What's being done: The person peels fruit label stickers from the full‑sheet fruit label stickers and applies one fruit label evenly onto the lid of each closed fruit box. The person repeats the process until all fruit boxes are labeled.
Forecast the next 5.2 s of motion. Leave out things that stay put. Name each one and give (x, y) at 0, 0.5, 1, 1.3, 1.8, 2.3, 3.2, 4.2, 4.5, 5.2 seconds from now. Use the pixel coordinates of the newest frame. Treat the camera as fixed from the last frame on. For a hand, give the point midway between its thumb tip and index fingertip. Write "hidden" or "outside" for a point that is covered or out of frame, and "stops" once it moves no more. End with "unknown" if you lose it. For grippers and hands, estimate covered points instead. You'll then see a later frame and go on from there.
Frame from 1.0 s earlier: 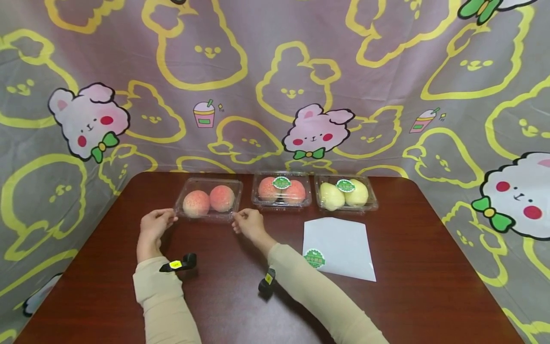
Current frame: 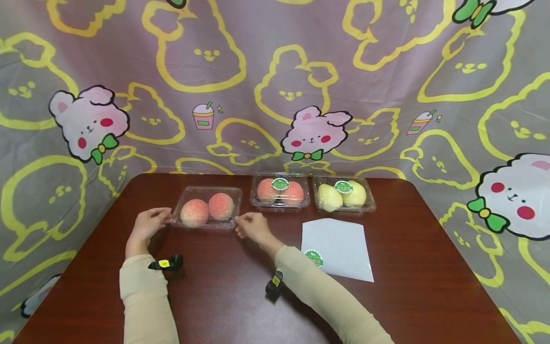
clear plastic box of two peaches: (207, 208) (208, 208) (207, 213) (208, 218) (208, 222) (209, 224) (217, 230) (232, 233) (235, 233) (247, 234)
left hand: (168, 210) (175, 207) (174, 216) (175, 223) (176, 219) (179, 221) (188, 229) (201, 233) (204, 234) (216, 233)
right hand: (234, 222) (234, 222) (235, 227) (237, 233) (239, 233) (240, 233) (250, 240) (266, 242) (270, 242) (282, 240)

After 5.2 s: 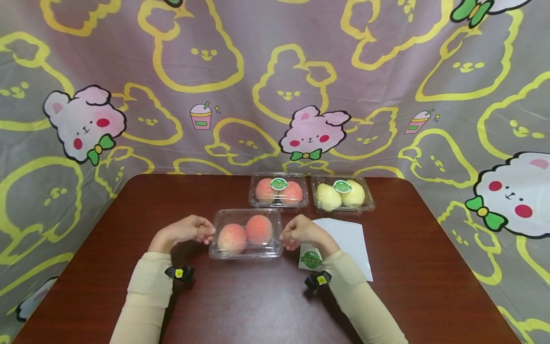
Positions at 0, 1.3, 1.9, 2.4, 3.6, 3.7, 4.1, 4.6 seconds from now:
clear plastic box of two peaches: (246, 234) (264, 235) (274, 234) stops
green fruit label sticker: (311, 259) (311, 259) (311, 259) (311, 259) (311, 259) (311, 259) (323, 260) (323, 261)
left hand: (214, 234) (232, 234) (242, 235) (245, 234) (241, 225) stops
right hand: (281, 241) (302, 243) (314, 243) (317, 243) (354, 225) (355, 226) (358, 234) (359, 230)

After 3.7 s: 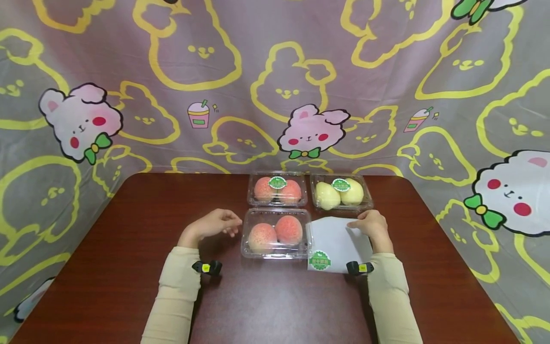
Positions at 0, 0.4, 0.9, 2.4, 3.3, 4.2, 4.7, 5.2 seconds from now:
white sticker backing sheet: (341, 245) (342, 246) (342, 247) (350, 230) (355, 216) (334, 209) (322, 211) (316, 212)
green fruit label sticker: (320, 260) (321, 261) (321, 261) (326, 250) (323, 227) (302, 219) (289, 223) (284, 225)
left hand: (239, 224) (239, 224) (238, 222) (247, 210) (254, 210) (261, 209) (270, 215) (275, 221)
right hand: (354, 225) (357, 233) (358, 229) (371, 212) (376, 198) (358, 191) (346, 192) (342, 193)

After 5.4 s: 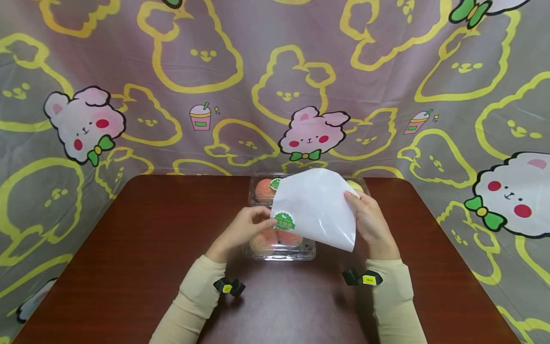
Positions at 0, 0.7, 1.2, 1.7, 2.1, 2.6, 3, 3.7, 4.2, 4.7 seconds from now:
white sticker backing sheet: (315, 206) (306, 206) stops
green fruit label sticker: (284, 221) (277, 208) (276, 205) (275, 208) (276, 208) (274, 209) (274, 209) (273, 216) stops
left hand: (275, 222) (269, 211) (264, 204) (265, 202) (267, 205) (270, 206) (269, 205) (273, 210) (269, 209) (268, 207)
right hand: (343, 193) (326, 205) (324, 204) (322, 203) (321, 202) (320, 204) stops

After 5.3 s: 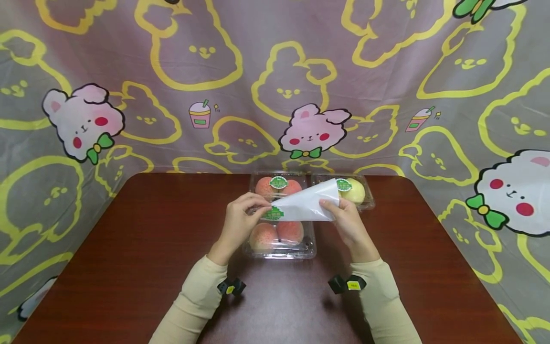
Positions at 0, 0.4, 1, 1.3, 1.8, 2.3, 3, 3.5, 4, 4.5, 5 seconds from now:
white sticker backing sheet: (307, 204) (307, 204) (309, 205) (310, 205) (312, 204) (316, 202) (326, 199) (328, 199) (338, 203) (354, 218) (355, 234)
green fruit label sticker: (273, 213) (275, 212) (281, 211) (281, 211) hidden hidden (275, 204) stops
right hand: (321, 202) (321, 201) (323, 198) (324, 199) (327, 197) (331, 196) (342, 193) (342, 193) (352, 199) (370, 212) (374, 238)

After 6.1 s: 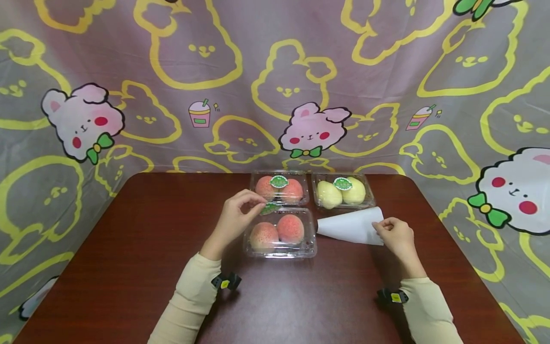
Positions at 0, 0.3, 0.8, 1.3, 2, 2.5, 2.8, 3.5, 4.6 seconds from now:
green fruit label sticker: (269, 207) (270, 208) (270, 208) (271, 209) (274, 212) (276, 214) (276, 216) stops
left hand: (265, 205) (266, 205) (266, 205) (267, 205) (269, 207) (270, 208) (273, 209) (274, 209) (247, 213)
right hand: (378, 228) (358, 223) (336, 219) (315, 216) (293, 211) (288, 212) (289, 213) (292, 215) (289, 219)

